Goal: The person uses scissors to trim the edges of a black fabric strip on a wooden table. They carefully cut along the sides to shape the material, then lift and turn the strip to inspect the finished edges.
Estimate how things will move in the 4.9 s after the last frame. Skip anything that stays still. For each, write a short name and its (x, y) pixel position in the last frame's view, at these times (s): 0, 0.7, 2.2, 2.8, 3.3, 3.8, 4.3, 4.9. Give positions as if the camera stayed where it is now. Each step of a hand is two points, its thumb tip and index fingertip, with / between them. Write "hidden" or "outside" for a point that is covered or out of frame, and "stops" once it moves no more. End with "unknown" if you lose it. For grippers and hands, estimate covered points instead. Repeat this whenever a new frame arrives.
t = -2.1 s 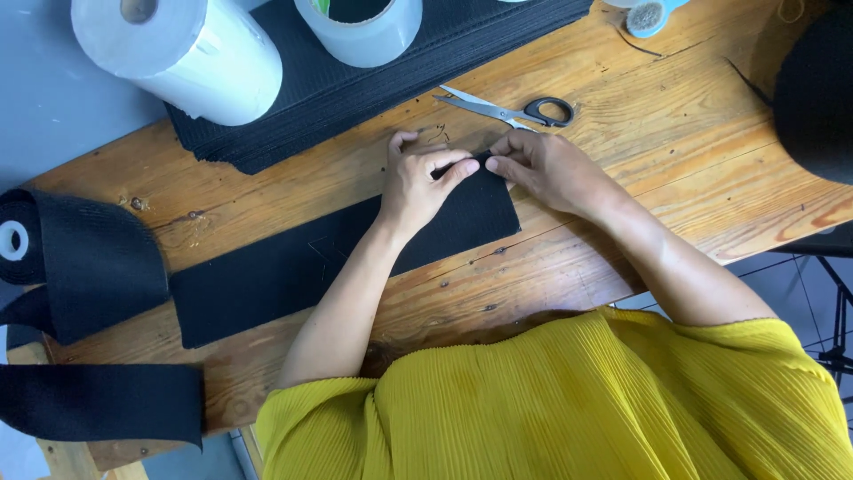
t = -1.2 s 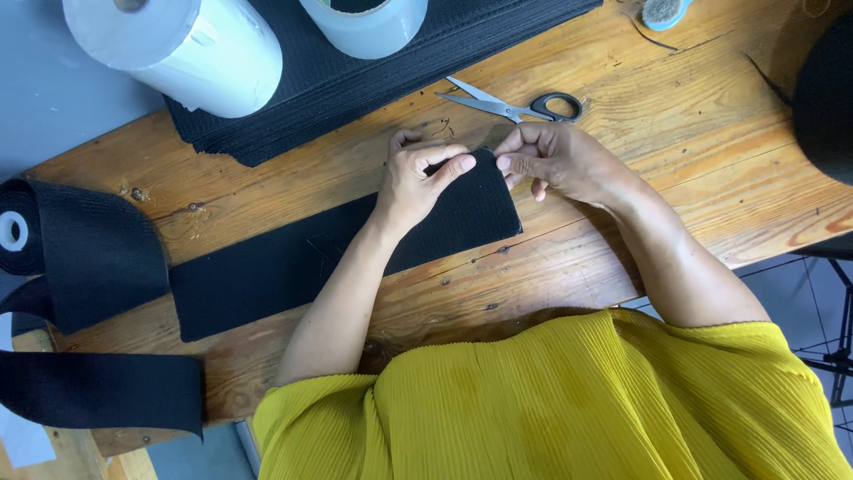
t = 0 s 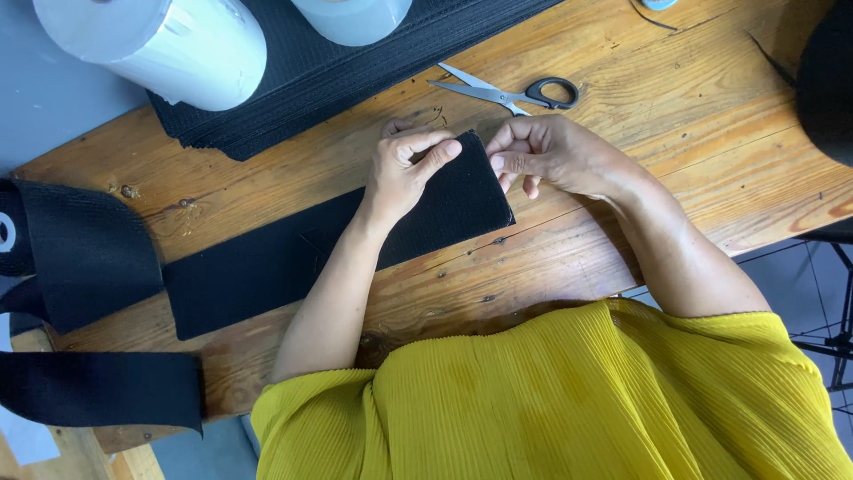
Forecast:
black fabric strip with embossed logo: (331, 241) (329, 243) (375, 216) (449, 171) stops
left hand: (462, 143)/(462, 146) (466, 146)/(463, 146) (453, 155)/(447, 131) (260, 253)/(251, 218) (254, 255)/(205, 233) (249, 260)/(228, 237) (267, 282)/(237, 245) (269, 280)/(226, 270)
right hand: (493, 164)/(489, 163) (495, 177)/(492, 177) (529, 151)/(537, 149) (626, 79)/(647, 96) (638, 68)/(656, 82) (639, 66)/(658, 84) (642, 64)/(659, 79) (646, 60)/(663, 74)

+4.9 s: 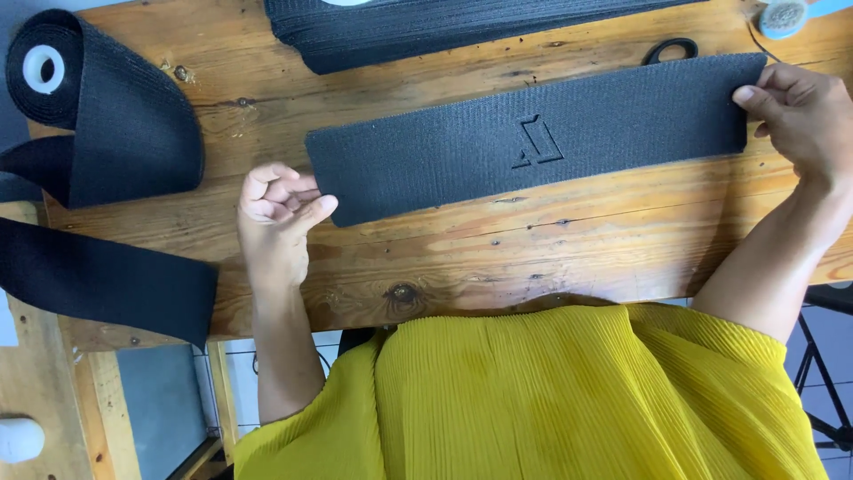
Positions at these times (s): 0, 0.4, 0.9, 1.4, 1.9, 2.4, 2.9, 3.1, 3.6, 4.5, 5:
black fabric strip with embossed logo: (536, 139) (539, 137) (518, 145) (444, 170) (442, 173) (441, 175) (428, 178) (421, 178) stops
left hand: (333, 202)/(295, 179) (339, 202)/(310, 190) (314, 210)/(289, 163) (247, 213)/(248, 159) (550, 224)/(580, 118) (571, 203)/(609, 122) (603, 123)/(579, 101) (600, 114)/(574, 114) (589, 111)/(565, 111) (579, 120)/(559, 113) (578, 120)/(561, 111)
right hand: (739, 88)/(752, 105) (744, 86)/(757, 104) (730, 94)/(749, 112) (624, 138)/(646, 159) (609, 138)/(639, 158) (607, 138)/(636, 158) (599, 150)/(600, 156) (590, 154)/(590, 160) (587, 182)/(588, 184) (585, 195)/(592, 192) (625, 167)/(630, 160)

